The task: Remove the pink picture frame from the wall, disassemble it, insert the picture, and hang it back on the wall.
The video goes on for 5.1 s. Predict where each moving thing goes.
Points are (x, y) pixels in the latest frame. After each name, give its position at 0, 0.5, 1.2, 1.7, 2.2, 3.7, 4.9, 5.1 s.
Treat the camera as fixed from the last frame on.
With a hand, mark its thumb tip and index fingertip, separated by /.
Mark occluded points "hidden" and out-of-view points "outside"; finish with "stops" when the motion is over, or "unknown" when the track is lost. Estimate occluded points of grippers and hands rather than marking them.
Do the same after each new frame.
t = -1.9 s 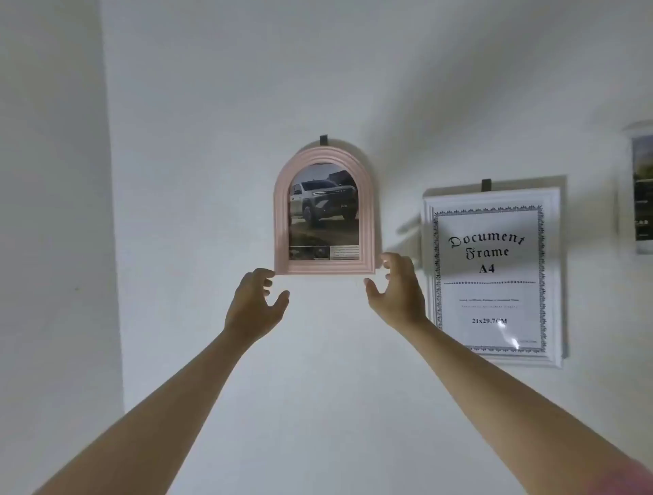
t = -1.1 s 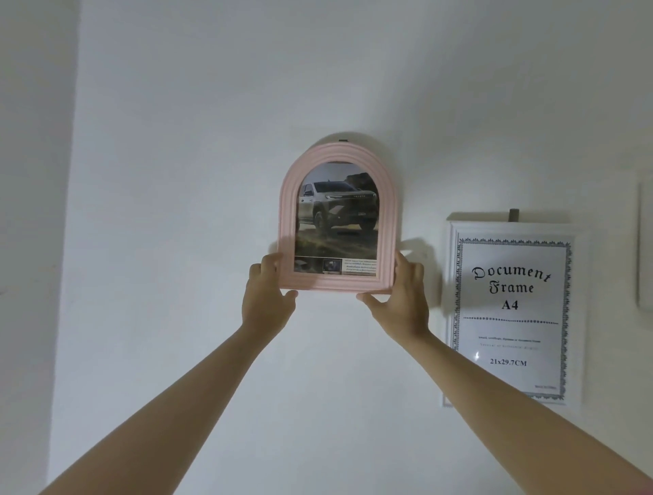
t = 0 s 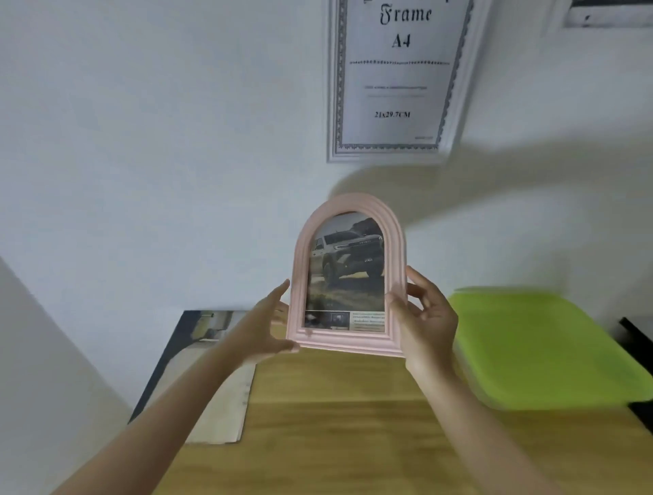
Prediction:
pink arched picture frame: (347, 276) (411, 388) (420, 438) (377, 444) (339, 418) (333, 409) (318, 400) (318, 400)
brown arched backing board: hidden hidden (405, 427) (370, 442) (338, 421) (334, 414) (332, 409) (320, 402)
arched silver truck and dashboard picture: (346, 272) (413, 410) hidden hidden hidden hidden hidden hidden
left hand: (303, 348)/(290, 279) (422, 356)/(427, 333) (359, 413)/(366, 381) (330, 458)/(319, 416) (317, 466)/(291, 419) (320, 484)/(286, 402) (319, 484)/(282, 403) (307, 478)/(272, 397)
right hand: (390, 295)/(405, 271) (418, 403)/(430, 375) (452, 441)/(459, 406) (403, 453)/(417, 412) (364, 430)/(385, 400) (322, 370)/(328, 348) (368, 444)/(384, 426) (358, 440)/(373, 417)

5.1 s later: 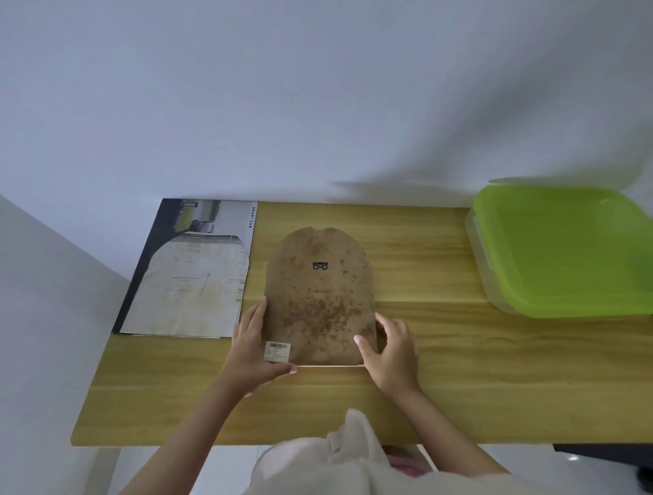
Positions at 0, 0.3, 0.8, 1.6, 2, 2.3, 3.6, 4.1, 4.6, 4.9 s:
brown arched backing board: (319, 299) (311, 289) (412, 295) (430, 300) (431, 295) stops
arched silver truck and dashboard picture: hidden hidden (317, 302) (317, 302) (317, 302) (309, 301) (320, 294) (393, 335) (499, 391) (507, 372)
left hand: (304, 371)/(266, 295) (296, 356)/(255, 281) (405, 356)/(363, 290) (418, 344)/(396, 313) (316, 327)/(289, 295) (287, 348)/(259, 291) (278, 324)/(259, 280) (356, 370)/(346, 319) (509, 442)/(489, 386) (538, 425)/(508, 372)
right hand: (358, 336)/(375, 315) (350, 322)/(367, 298) (455, 331)/(472, 308) (458, 338)/(471, 314) (360, 295)/(367, 272) (326, 277)/(340, 251) (347, 251)/(347, 230) (437, 296)/(439, 273) (573, 366)/(570, 344) (582, 352)/(577, 336)

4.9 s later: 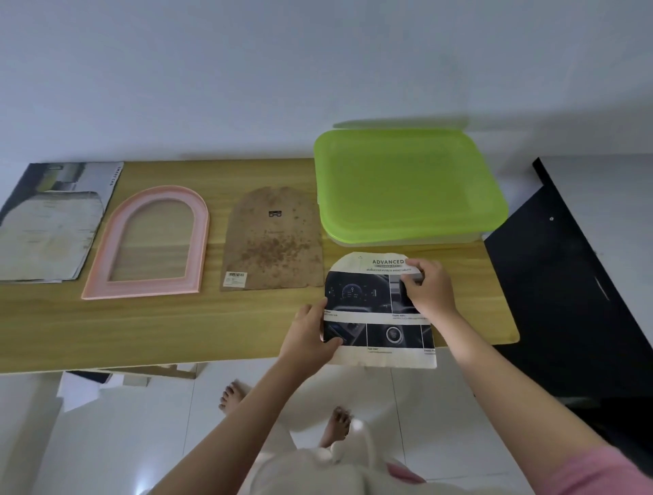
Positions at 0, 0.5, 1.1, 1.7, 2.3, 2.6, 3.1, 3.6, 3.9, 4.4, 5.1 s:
arched silver truck and dashboard picture: (377, 311) (383, 306) (390, 298) stops
arched dark truck picture with cream back: (46, 238) (46, 238) (46, 238) (46, 238) (46, 238) (47, 239) (41, 236) (11, 219) (37, 207) (143, 242) (156, 245)
left hand: (341, 336)/(326, 295) (350, 330)/(330, 292) (224, 310)/(218, 286) (5, 269)/outside (20, 270)/outside (23, 271)/outside (13, 272)/outside outside outside (90, 272)/(89, 251) (103, 276)/(97, 256)
right hand: (404, 275)/(405, 263) (401, 270)/(407, 260) (273, 259)/(276, 248) (75, 224)/(86, 208) (73, 225)/(98, 191) (74, 226)/(95, 195) (71, 227)/(89, 187) (53, 187)/(54, 157) (75, 171)/(81, 144) (172, 206)/(177, 190) (183, 213)/(192, 194)

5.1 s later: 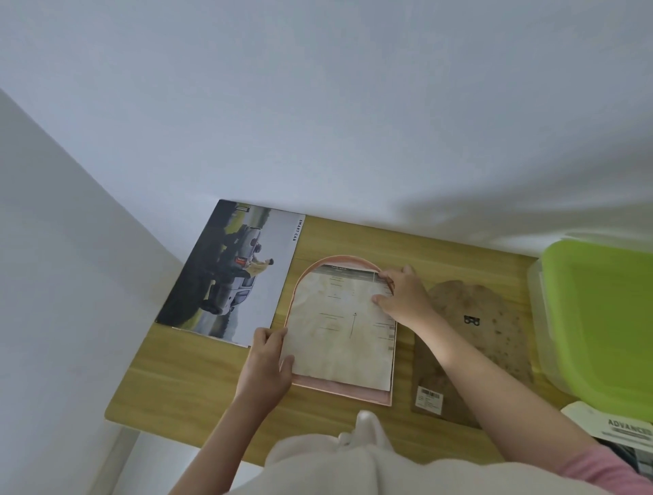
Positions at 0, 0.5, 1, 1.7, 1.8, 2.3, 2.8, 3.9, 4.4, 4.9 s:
brown arched backing board: (474, 352) (474, 352) (474, 352) (466, 356) (462, 356) (382, 331) (340, 327) stops
left hand: (292, 355)/(285, 328) (307, 352)/(295, 326) (441, 406)/(422, 370) (428, 417)/(408, 367) (426, 419)/(404, 366) (342, 397)/(322, 347) (295, 381)/(279, 337) (285, 363)/(282, 338) (287, 365)/(288, 324) (287, 365)/(295, 302)
right hand: (372, 295)/(379, 272) (402, 294)/(406, 278) (496, 387)/(514, 360) (493, 394)/(533, 368) (489, 393)/(528, 363) (405, 370)/(447, 335) (355, 360)/(397, 331) (365, 370)/(392, 332) (362, 371)/(389, 320) (361, 377)/(386, 296)

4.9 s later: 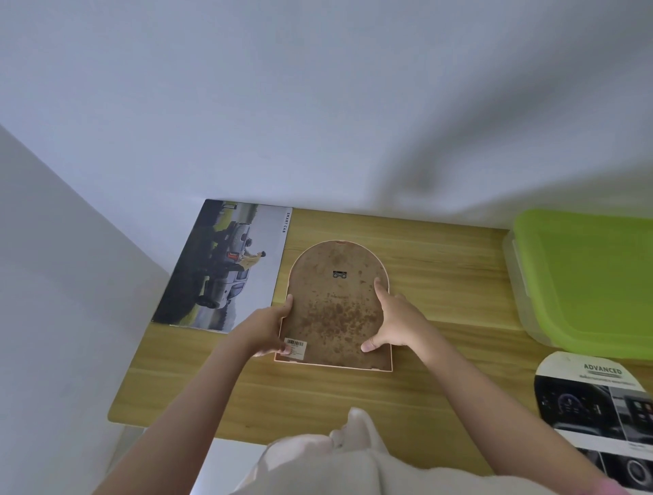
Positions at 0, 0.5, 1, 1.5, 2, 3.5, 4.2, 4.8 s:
pink arched picture frame: (336, 307) (336, 310) (342, 293) (343, 244) (328, 241) hidden hidden hidden
brown arched backing board: (336, 307) (336, 310) (344, 293) hidden hidden hidden hidden hidden
left hand: (288, 349)/(291, 289) (294, 346)/(289, 295) (294, 320)/(296, 279) (341, 303)/(342, 266) (291, 278)/(278, 246) unknown
right hand: (361, 351)/(377, 275) (362, 354)/(383, 288) (375, 325)/(394, 267) (331, 244)/(368, 183) (382, 248)/(405, 196) unknown

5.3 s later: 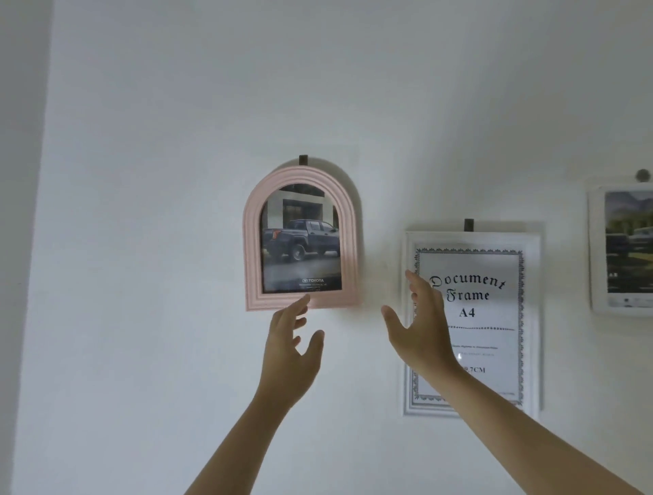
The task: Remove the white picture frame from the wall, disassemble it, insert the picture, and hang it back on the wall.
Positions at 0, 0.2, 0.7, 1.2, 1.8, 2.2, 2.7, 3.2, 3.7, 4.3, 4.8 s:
white rectangular document frame: (470, 325) (470, 325) (469, 322) (477, 322) (465, 460) outside outside outside outside outside outside
left hand: (319, 332)/(310, 295) (378, 365)/(368, 327) (418, 381)/(407, 341) (405, 381)/(406, 339) outside/(375, 476) outside outside outside outside outside outside
right hand: (384, 306)/(403, 269) (445, 339)/(462, 302) (514, 383)/(538, 341) (515, 383)/(547, 339) outside/(560, 467) outside outside outside outside outside outside

